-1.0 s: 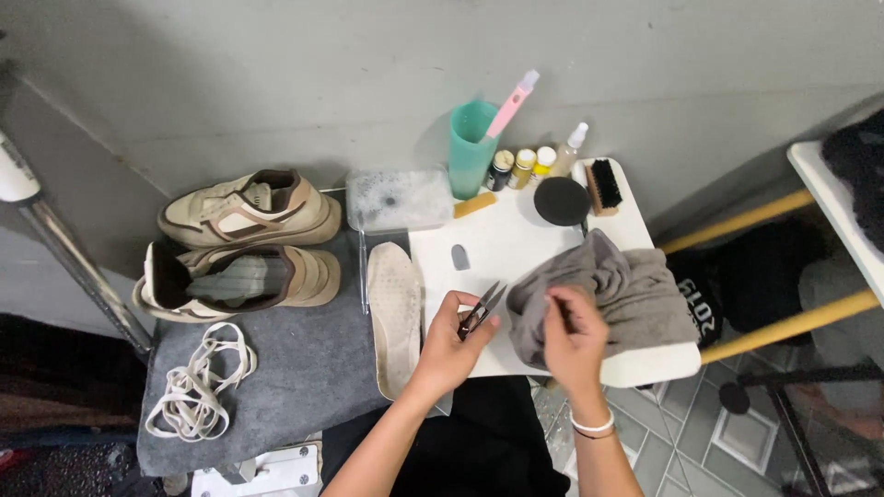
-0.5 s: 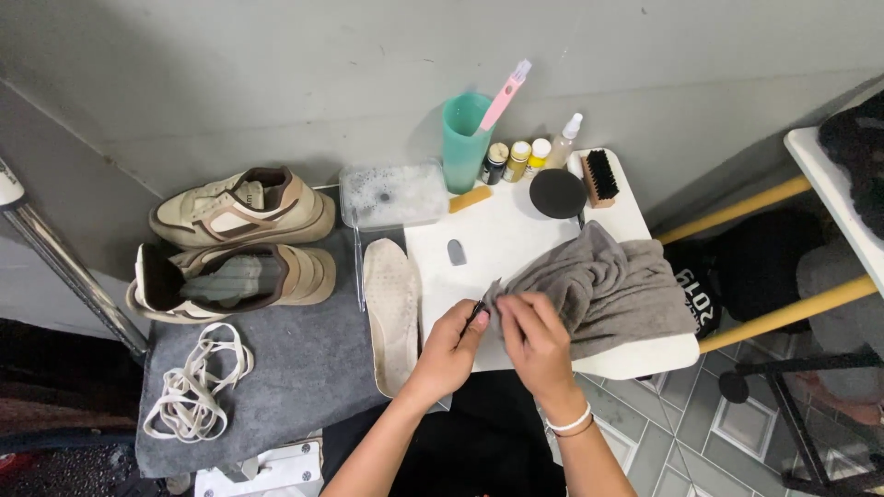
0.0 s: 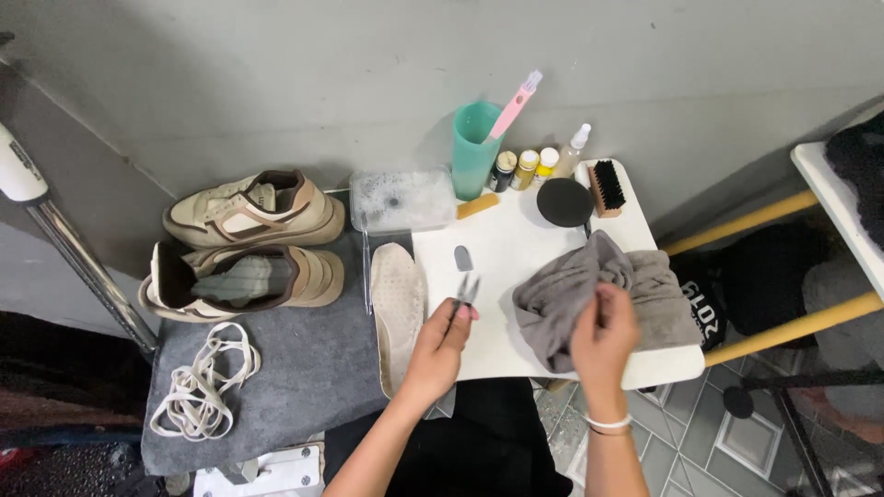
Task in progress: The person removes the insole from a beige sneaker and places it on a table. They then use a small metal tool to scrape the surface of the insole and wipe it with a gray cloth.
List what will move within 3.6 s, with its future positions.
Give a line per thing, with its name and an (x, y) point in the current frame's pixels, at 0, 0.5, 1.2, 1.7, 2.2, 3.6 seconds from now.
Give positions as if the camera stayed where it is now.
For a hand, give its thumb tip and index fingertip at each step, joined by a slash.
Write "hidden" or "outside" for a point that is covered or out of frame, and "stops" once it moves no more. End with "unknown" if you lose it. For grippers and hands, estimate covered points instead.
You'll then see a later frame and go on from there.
small black thread snips: (461, 298) (462, 309) (500, 301) (516, 298) (524, 300) (519, 312)
small gray patch: (463, 257) (463, 257) (463, 257) (463, 257) (465, 263) (376, 309)
left hand: (461, 310)/(478, 324) (460, 318)/(475, 330) (484, 359)/(488, 338) (454, 288)/(454, 287) (444, 266)/(459, 263) (370, 326)/(381, 290)
right hand: (596, 297)/(596, 287) (687, 303)/(684, 286) (497, 311)/(491, 298) (510, 309)/(510, 297) (520, 311)/(518, 301) (506, 316)/(512, 291)

